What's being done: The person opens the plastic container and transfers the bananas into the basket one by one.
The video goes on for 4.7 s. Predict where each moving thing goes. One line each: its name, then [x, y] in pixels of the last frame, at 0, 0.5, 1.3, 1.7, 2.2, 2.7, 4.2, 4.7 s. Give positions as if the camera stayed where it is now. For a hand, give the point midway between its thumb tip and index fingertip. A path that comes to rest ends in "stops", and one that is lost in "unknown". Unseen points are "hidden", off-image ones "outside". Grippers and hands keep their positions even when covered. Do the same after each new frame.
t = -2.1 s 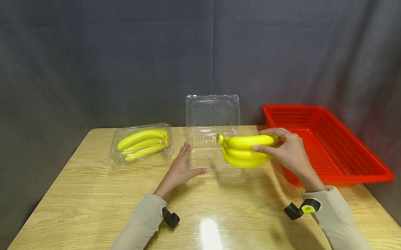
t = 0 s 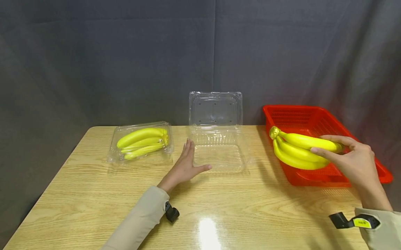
bunch of yellow bananas: [305, 150] [318, 150] [322, 152] [320, 155] [316, 158] [317, 161] [319, 165] [318, 164]
clear plastic clamshell container: [216, 138] [217, 139] [217, 138] [217, 137] [220, 136] [221, 135] stops
left hand: [202, 151] [202, 151] [203, 151] [203, 151] [206, 148] [207, 147] [208, 143] [209, 144]
right hand: [313, 143] [324, 144] [329, 148] [326, 151] [321, 153] [319, 155] [314, 159] [313, 159]

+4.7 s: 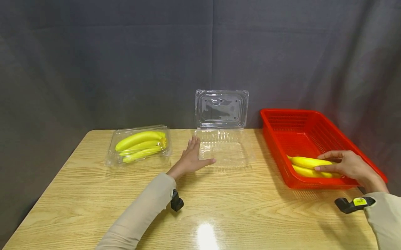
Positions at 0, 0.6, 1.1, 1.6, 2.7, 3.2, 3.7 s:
left hand: [207, 147] [207, 146] [205, 144] [201, 144] [184, 152] [177, 153] [168, 155]
right hand: [310, 161] [310, 159] [311, 145] [309, 131] [266, 135] [251, 138] [242, 139]

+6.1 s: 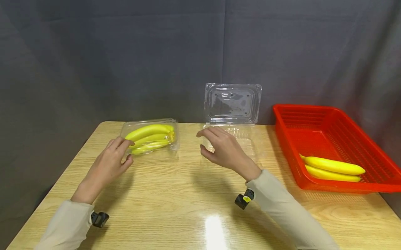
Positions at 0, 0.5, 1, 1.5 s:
left hand: [136, 148] [132, 149] [129, 150] [127, 152]
right hand: [201, 140] [195, 142] [193, 144] [189, 144]

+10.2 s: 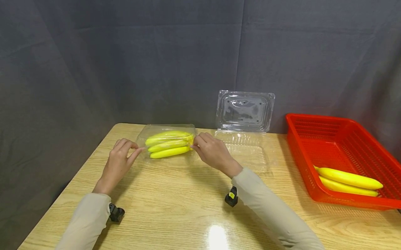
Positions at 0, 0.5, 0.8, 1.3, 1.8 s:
clear plastic clamshell container: [168, 142] [170, 143] [172, 143] [174, 145] [176, 145]
bunch of yellow bananas: [169, 144] [172, 147] [173, 148] [175, 149] [177, 150]
left hand: [144, 148] [147, 145] [149, 143] [150, 139] [151, 137]
right hand: [195, 145] [198, 142] [200, 141] [202, 138] [204, 134]

